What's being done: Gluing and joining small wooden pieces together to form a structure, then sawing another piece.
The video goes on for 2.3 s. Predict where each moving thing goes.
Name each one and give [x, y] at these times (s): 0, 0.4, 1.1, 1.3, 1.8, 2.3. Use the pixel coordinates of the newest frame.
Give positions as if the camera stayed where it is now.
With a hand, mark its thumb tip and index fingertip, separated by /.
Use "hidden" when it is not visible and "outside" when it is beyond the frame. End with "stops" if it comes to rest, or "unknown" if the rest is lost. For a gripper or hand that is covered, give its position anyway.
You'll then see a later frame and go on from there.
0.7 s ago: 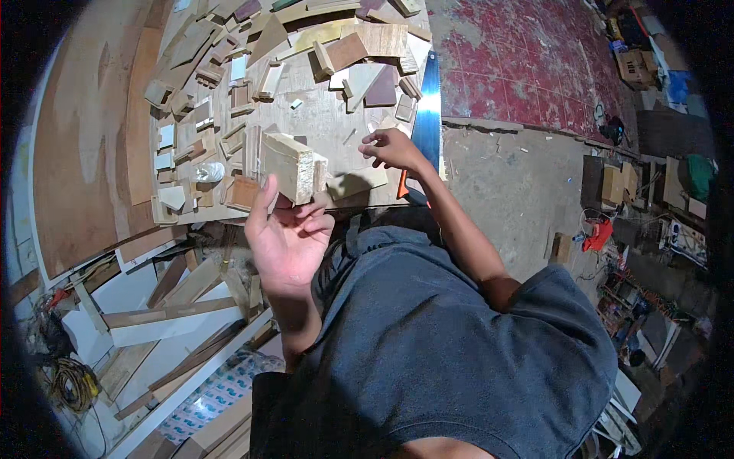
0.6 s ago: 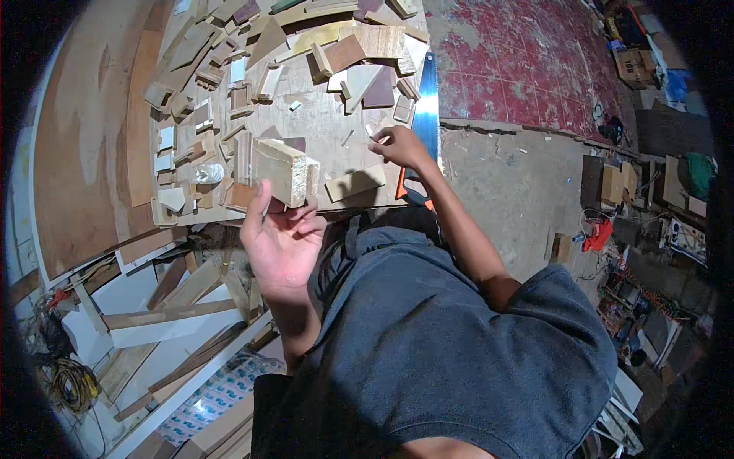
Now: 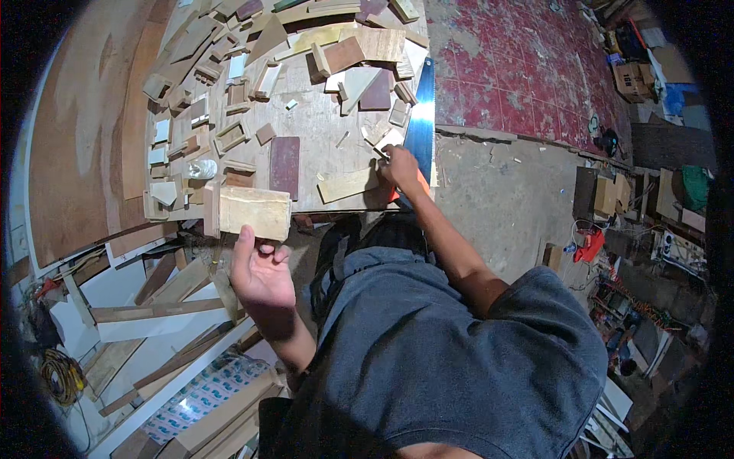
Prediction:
pale wooden block assembly: [249, 212] [254, 248] [279, 251] [284, 251] [286, 236] [272, 236]
small pale wood piece: [382, 154] [397, 131] [420, 99] [411, 97] [397, 145] [400, 146]
left hand: [241, 229]/[245, 222] [244, 265]/[244, 253] [270, 266]/[271, 261] [273, 271]/[275, 269] [272, 254]/[278, 263] [260, 255]/[266, 257]
right hand: [382, 162]/[385, 151] [352, 163]/[355, 156] [413, 102]/[422, 93] [404, 103]/[413, 95] [390, 161]/[400, 141] [405, 137]/[401, 138]

